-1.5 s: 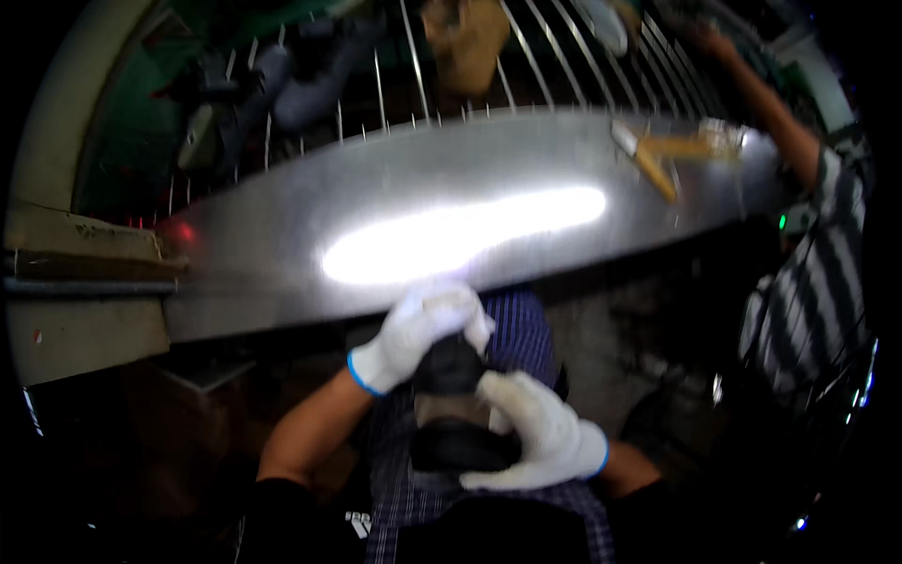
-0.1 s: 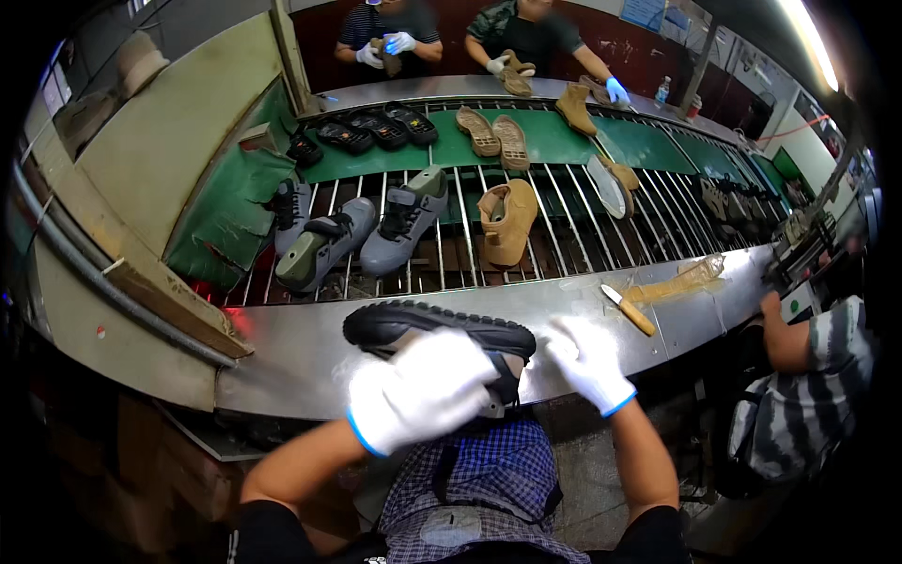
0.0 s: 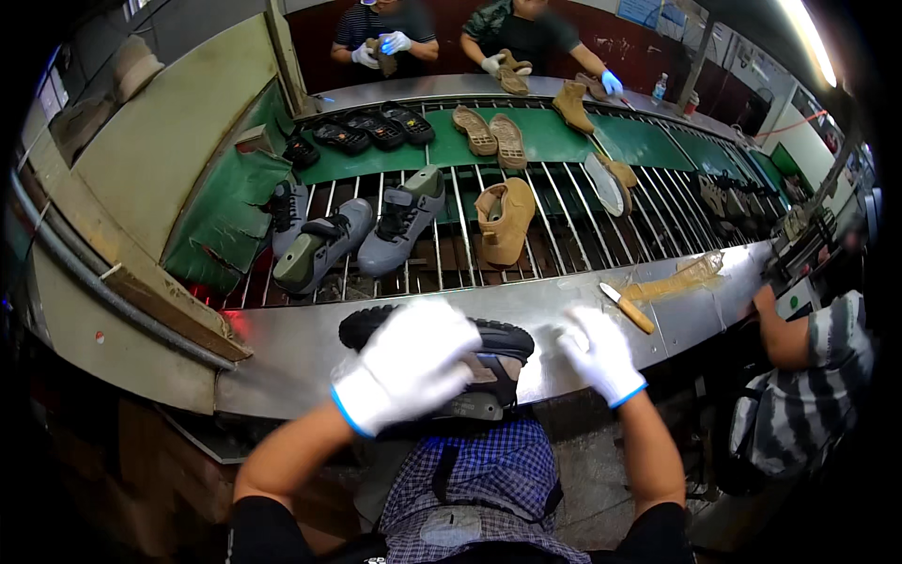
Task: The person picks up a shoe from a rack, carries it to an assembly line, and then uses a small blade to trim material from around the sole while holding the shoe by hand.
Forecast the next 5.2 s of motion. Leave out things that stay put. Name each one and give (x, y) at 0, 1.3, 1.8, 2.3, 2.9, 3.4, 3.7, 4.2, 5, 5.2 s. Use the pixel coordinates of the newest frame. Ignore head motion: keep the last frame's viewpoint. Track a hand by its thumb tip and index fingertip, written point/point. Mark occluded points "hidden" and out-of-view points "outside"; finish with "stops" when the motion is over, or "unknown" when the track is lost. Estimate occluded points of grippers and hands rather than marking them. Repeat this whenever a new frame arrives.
brown and black hiking shoe: (448, 360) (439, 355) (437, 357) (438, 353) (408, 352) (394, 354) (394, 352) (384, 351) (385, 343) (387, 336)
small knife with wooden handle: (627, 309) (506, 340) (507, 335) (538, 361) (459, 366) (408, 348) (380, 353) (353, 357) (392, 359) (381, 349)
left hand: (460, 375)/(474, 336) (459, 368)/(449, 310) (451, 376)/(438, 311) (445, 370)/(438, 306) (390, 375)/(385, 310) (380, 388)/(358, 326) (379, 390)/(359, 334) (371, 386)/(354, 333) (370, 370)/(351, 318) (380, 363)/(361, 316)
right hand: (572, 340)/(577, 308) (513, 366)/(498, 335) (505, 366)/(478, 343) (502, 408)/(492, 361) (478, 391)/(468, 358) (438, 385)/(423, 351) (416, 386)/(396, 355) (402, 384)/(371, 360) (422, 388)/(410, 350) (405, 374)/(398, 335)

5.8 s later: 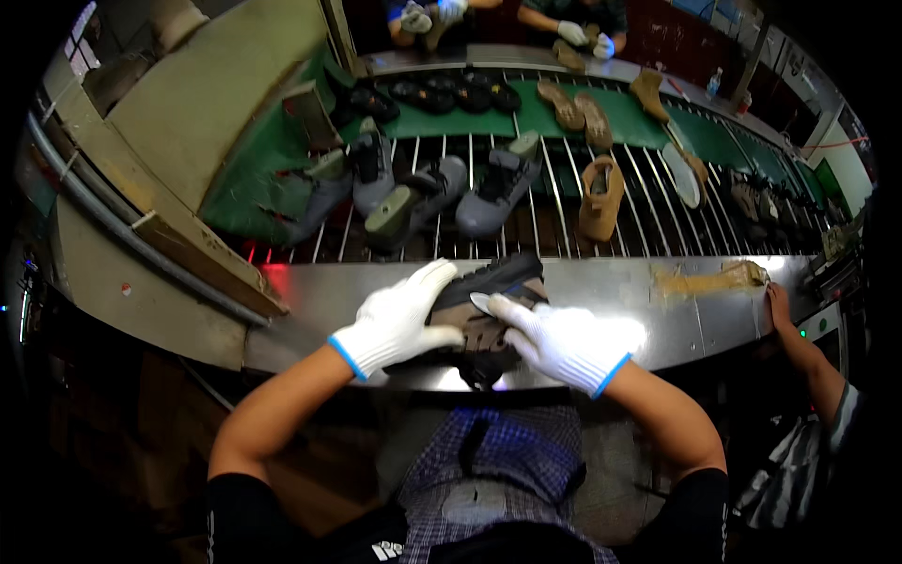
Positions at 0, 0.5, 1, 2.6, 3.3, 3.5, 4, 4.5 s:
brown and black hiking shoe: (468, 313) (473, 310) (488, 315) (442, 322) (438, 316) (433, 313) (425, 321) (435, 315)
small knife with wooden handle: (496, 312) (450, 330) (567, 328) (441, 340) (398, 381) (421, 348) (397, 375) (474, 309)
left hand: (456, 340)/(441, 269) (438, 348)/(421, 287) (437, 355)/(422, 290) (415, 381)/(390, 302) (398, 356)/(384, 305) (409, 366)/(374, 306) (409, 367)/(344, 320) (421, 344)/(395, 282)
right hand: (509, 341)/(489, 303) (470, 361)/(454, 325) (536, 347)/(544, 350) (422, 349)/(452, 355) (390, 392)/(417, 379) (418, 365)/(442, 350) (389, 389)/(410, 377) (461, 328)/(486, 313)

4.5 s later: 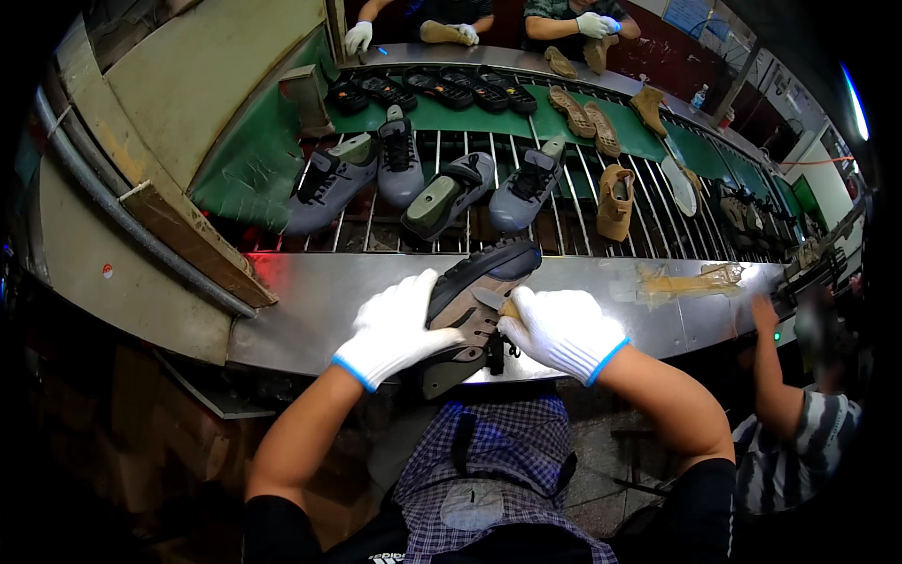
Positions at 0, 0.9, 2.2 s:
brown and black hiking shoe: (469, 310) (455, 333) (554, 368)
small knife with wooden handle: (503, 305) (599, 305) (622, 315)
left hand: (456, 341)/(424, 276) (397, 357)/(357, 308) (557, 451)/(591, 436)
right hand: (504, 324)/(525, 309) (585, 320)/(599, 299) (606, 391)/(601, 354)

